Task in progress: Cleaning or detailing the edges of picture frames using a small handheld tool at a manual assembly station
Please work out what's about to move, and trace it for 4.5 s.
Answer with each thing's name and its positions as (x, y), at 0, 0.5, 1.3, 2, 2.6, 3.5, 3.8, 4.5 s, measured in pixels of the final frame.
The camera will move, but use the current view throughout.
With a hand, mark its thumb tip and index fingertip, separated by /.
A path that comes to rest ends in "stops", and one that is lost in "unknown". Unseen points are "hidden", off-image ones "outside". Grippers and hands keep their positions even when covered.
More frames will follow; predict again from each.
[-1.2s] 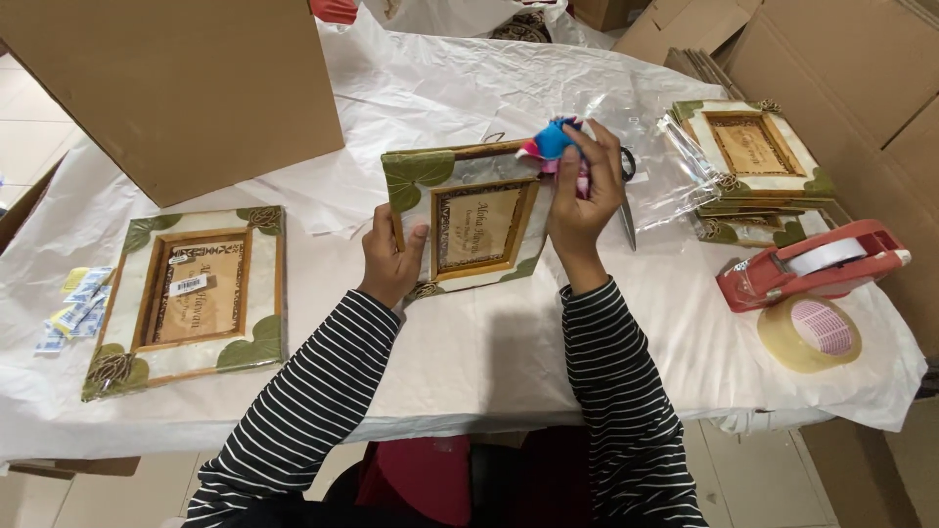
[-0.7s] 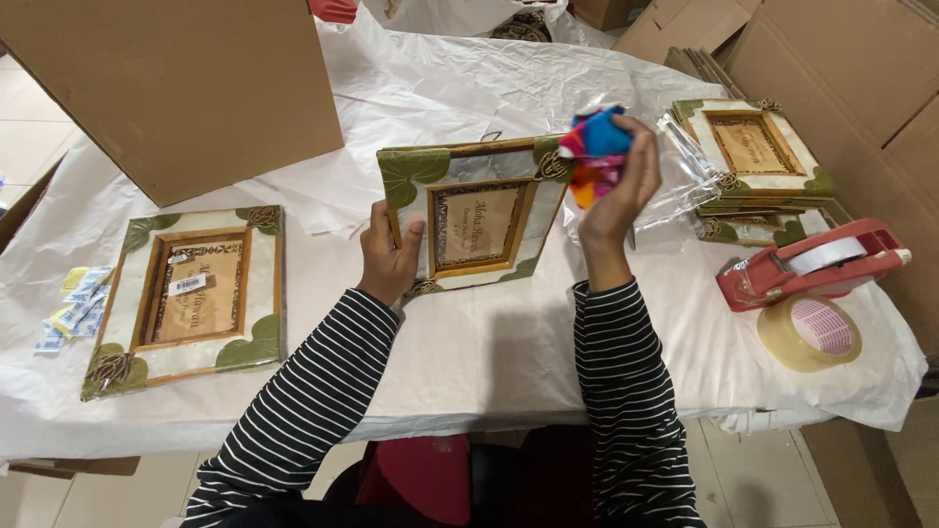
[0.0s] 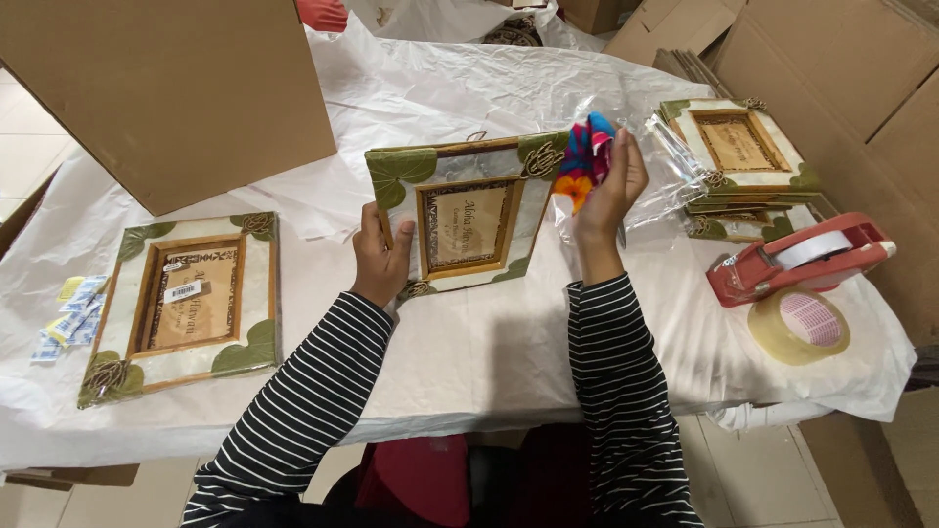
picture frame with green leaf corners: (467, 220) (464, 219) (464, 216) (447, 206) (402, 175) (435, 221) (403, 254) hidden
multicolored cleaning cloth: (584, 157) (565, 157) (556, 179) (531, 198) (506, 212) (536, 208) (487, 295) (421, 240)
left hand: (408, 215)/(401, 207) (408, 216)/(400, 208) (407, 216)/(398, 204) (386, 203)/(383, 196) (326, 183)/(337, 186) (355, 197)/(371, 197) (328, 201)/(360, 207) unknown
right hand: (625, 134)/(604, 127) (570, 166)/(549, 189) (556, 182)/(549, 206) (535, 194)/(532, 221) (507, 197)/(499, 212) (534, 206)/(527, 230) (455, 284)/(457, 282) (437, 262)/(429, 247)

